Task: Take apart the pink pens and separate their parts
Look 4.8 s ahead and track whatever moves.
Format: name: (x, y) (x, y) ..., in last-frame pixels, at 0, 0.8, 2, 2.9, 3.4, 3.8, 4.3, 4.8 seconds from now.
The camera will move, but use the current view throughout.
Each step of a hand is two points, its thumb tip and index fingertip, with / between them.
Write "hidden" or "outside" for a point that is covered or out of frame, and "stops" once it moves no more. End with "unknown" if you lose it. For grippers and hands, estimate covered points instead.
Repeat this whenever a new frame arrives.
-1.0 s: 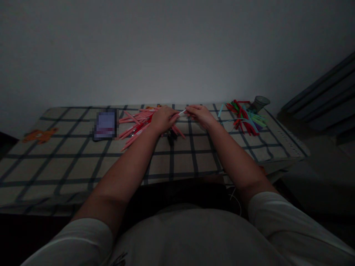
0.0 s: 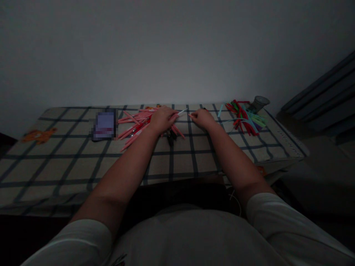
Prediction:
pink pen barrel section: (192, 115) (192, 108) (190, 108) (189, 109) (188, 109) stops
right hand: (189, 116)/(191, 120) (192, 102)/(196, 105) (189, 103)/(195, 106) (184, 107)/(190, 109) (183, 110)/(188, 110) (182, 111)/(187, 111) stops

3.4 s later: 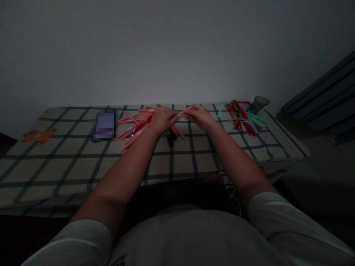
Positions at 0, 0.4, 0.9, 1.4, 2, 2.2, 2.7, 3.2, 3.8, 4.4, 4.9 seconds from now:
right hand: (183, 110)/(188, 111) (182, 111)/(187, 111) (182, 112)/(187, 111) (180, 113)/(187, 113) (181, 114)/(189, 114) (181, 115)/(189, 115) (181, 111)/(183, 118) (183, 109)/(184, 107) (184, 109)/(187, 111) stops

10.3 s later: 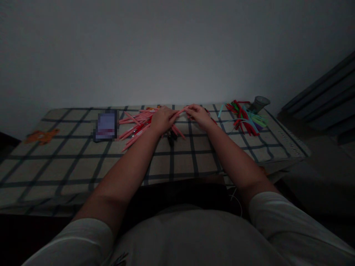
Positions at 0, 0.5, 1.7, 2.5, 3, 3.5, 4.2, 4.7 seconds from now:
left hand: (179, 115)/(179, 112) (178, 115)/(179, 112) (178, 115)/(180, 112) (179, 115)/(180, 116) (183, 113)/(184, 120) (182, 118)/(181, 120) (181, 114)/(185, 119) (183, 114)/(181, 120)

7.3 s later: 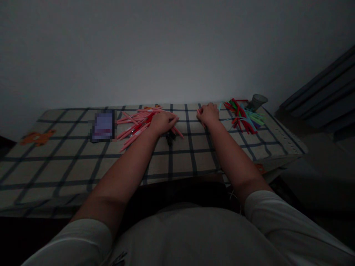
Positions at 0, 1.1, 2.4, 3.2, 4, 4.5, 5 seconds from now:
pink pen: (176, 130) (176, 131) (177, 111) (178, 112) stops
left hand: (178, 118)/(177, 120) (170, 110)/(169, 116) (171, 111)/(168, 101) (174, 106)/(175, 103) (176, 115)/(176, 111) stops
right hand: (199, 111)/(201, 112) (175, 128)/(176, 127) (179, 110)/(180, 110) (177, 103)/(180, 111) (180, 101)/(186, 112) (181, 102)/(187, 113) (181, 104)/(187, 115)

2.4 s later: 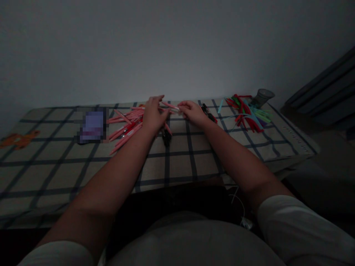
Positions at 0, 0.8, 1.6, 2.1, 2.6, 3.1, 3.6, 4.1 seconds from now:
left hand: (168, 109)/(165, 98) (170, 102)/(172, 99) (174, 113)/(174, 109) (175, 113)/(175, 108) (176, 114)/(175, 110) (176, 114)/(175, 110) (177, 112)/(176, 112) (176, 111)/(175, 113)
right hand: (177, 107)/(178, 107) (174, 99)/(178, 109) (177, 97)/(185, 109) (178, 99)/(186, 110) (179, 100)/(185, 113) (177, 100)/(185, 112) (176, 101)/(184, 112) (176, 101)/(182, 111)

